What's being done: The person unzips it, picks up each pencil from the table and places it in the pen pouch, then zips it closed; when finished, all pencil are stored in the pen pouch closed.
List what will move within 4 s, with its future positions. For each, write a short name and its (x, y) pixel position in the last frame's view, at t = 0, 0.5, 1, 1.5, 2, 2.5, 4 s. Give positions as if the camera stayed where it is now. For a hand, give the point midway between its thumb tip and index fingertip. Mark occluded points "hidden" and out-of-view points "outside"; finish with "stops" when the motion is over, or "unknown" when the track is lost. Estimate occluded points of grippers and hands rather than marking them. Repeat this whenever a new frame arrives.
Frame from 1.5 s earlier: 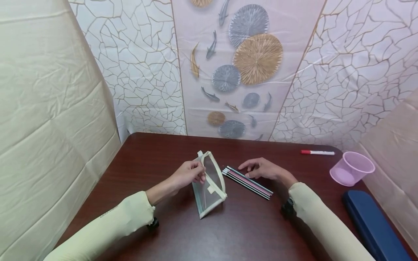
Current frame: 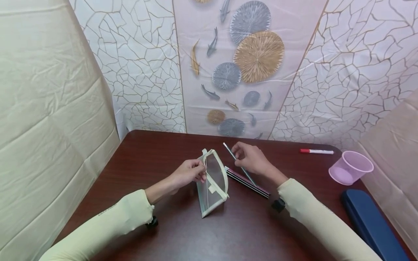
teal pencil: (239, 163) (224, 162) (223, 162) (217, 173) (215, 172) hidden hidden
right hand: (237, 157) (230, 149) (228, 152) (221, 166) (219, 167) (218, 169) (246, 163)

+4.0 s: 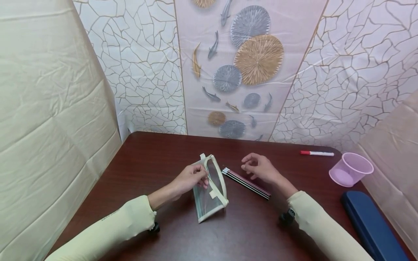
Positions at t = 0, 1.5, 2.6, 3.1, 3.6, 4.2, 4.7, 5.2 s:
pink pencil: (248, 181) (250, 179) (237, 166) (222, 168) (214, 173) hidden hidden hidden
right hand: (246, 164) (249, 173) (238, 157) (226, 163) (219, 171) (214, 176) (222, 171) (246, 163)

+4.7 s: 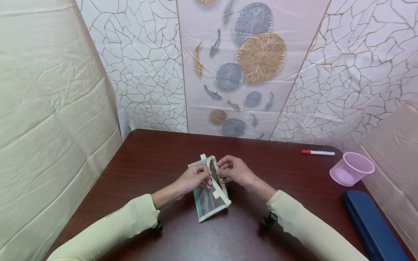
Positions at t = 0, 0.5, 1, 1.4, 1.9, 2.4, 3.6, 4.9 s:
pink pencil: (247, 182) (247, 182) (247, 182) (246, 181) (247, 178) (249, 175) (223, 184) hidden
right hand: (223, 169) (247, 161) (249, 176) (249, 178) (249, 175) (249, 172) (220, 174) (235, 166)

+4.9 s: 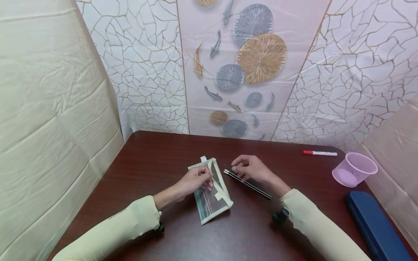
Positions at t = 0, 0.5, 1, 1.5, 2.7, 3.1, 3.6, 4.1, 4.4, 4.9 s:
black pencil: (248, 183) (248, 183) (249, 184) (254, 181) (224, 172) (221, 175) (219, 179) (218, 180) hidden hidden
right hand: (236, 167) (245, 173) (244, 175) (247, 172) (228, 160) (225, 167) (222, 172) (221, 173) (221, 174) (234, 169)

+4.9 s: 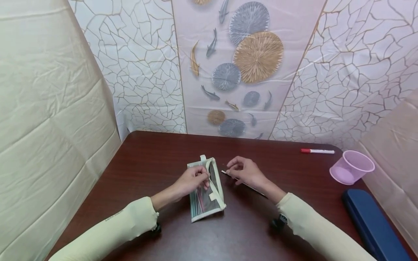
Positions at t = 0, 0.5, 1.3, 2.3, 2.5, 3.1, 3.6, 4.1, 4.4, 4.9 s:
black pencil: (245, 184) (245, 184) (245, 181) (218, 174) (216, 176) hidden hidden hidden hidden hidden
right hand: (232, 169) (243, 176) (242, 174) (222, 171) (221, 174) (220, 176) (219, 180) (224, 178) (230, 192) (230, 203)

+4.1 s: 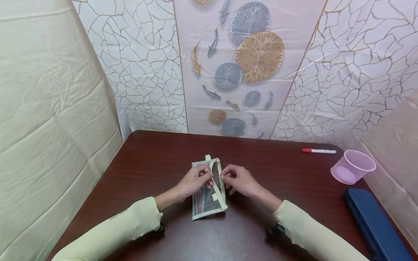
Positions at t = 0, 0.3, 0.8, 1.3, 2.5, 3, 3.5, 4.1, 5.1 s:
mesh zipper pen pouch: (208, 191) (209, 190) (209, 185) (211, 183) (210, 181) (209, 174) (210, 175) (210, 175) (221, 184)
left hand: (216, 176) (216, 175) (217, 171) (217, 168) (219, 168) (222, 194) (223, 195) (220, 197) (229, 207)
right hand: (225, 177) (231, 190) (231, 201) (232, 196) (229, 195) (228, 193) (229, 193) (230, 200) (244, 174)

